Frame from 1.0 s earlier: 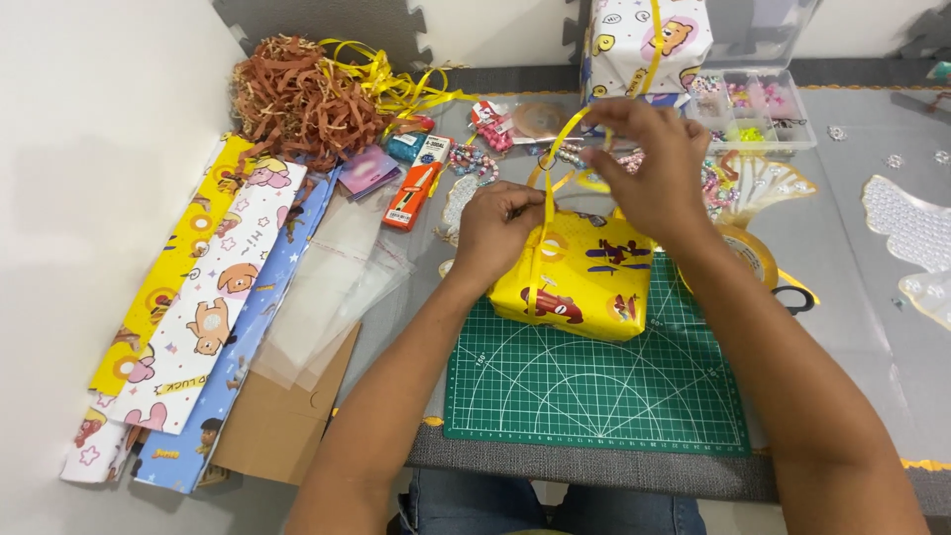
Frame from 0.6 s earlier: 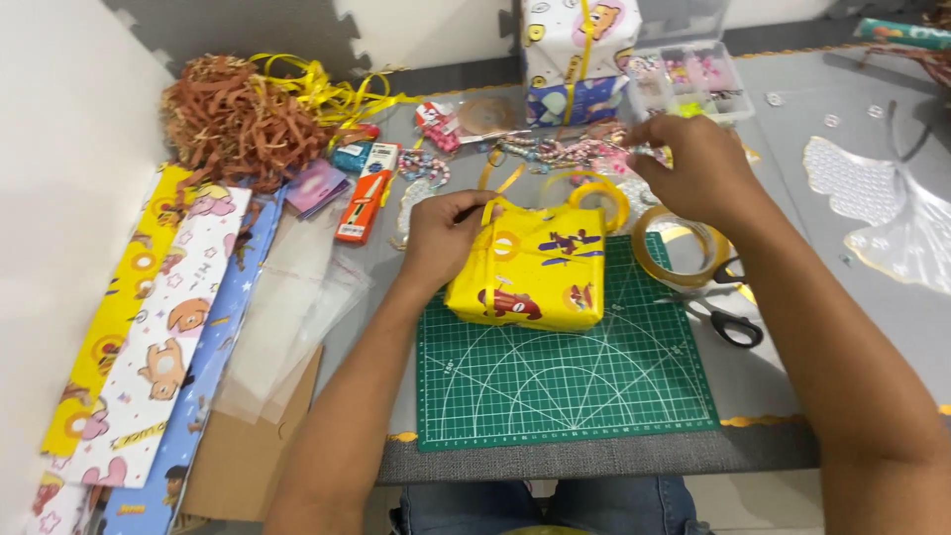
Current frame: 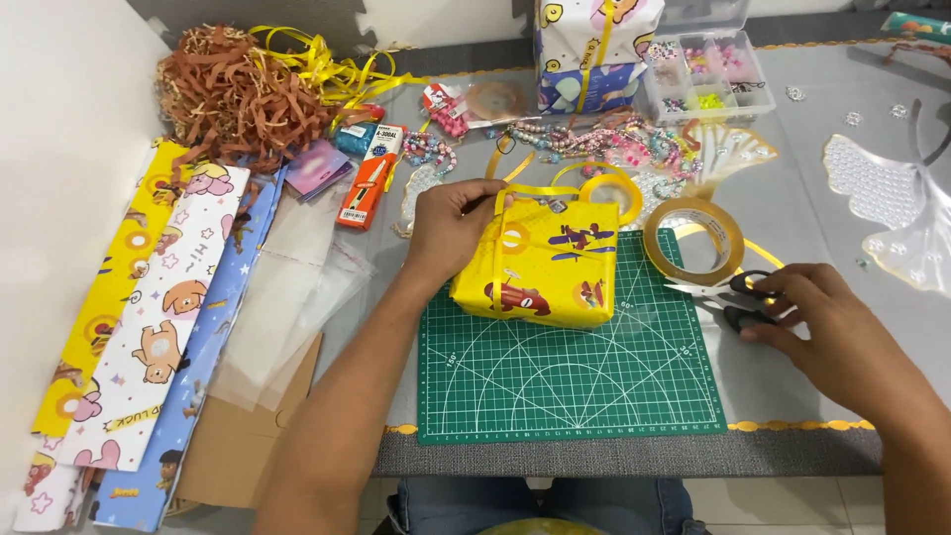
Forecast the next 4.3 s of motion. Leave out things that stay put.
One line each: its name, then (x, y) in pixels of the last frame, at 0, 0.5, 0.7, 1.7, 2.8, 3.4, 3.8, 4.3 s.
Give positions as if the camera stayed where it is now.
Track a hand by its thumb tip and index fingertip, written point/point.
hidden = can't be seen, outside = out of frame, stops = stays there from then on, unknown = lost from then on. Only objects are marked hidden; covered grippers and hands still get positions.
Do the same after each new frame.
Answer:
black-handled scissors: (728, 297) (737, 298) (738, 314) hidden (576, 221) (591, 197) (607, 193) (659, 195)
large roll of clear amber tape: (692, 242) (693, 236) (696, 247) (722, 286) stops
right hand: (750, 333)/(757, 296) (759, 323)/(806, 309) (762, 344)/(812, 302) unknown

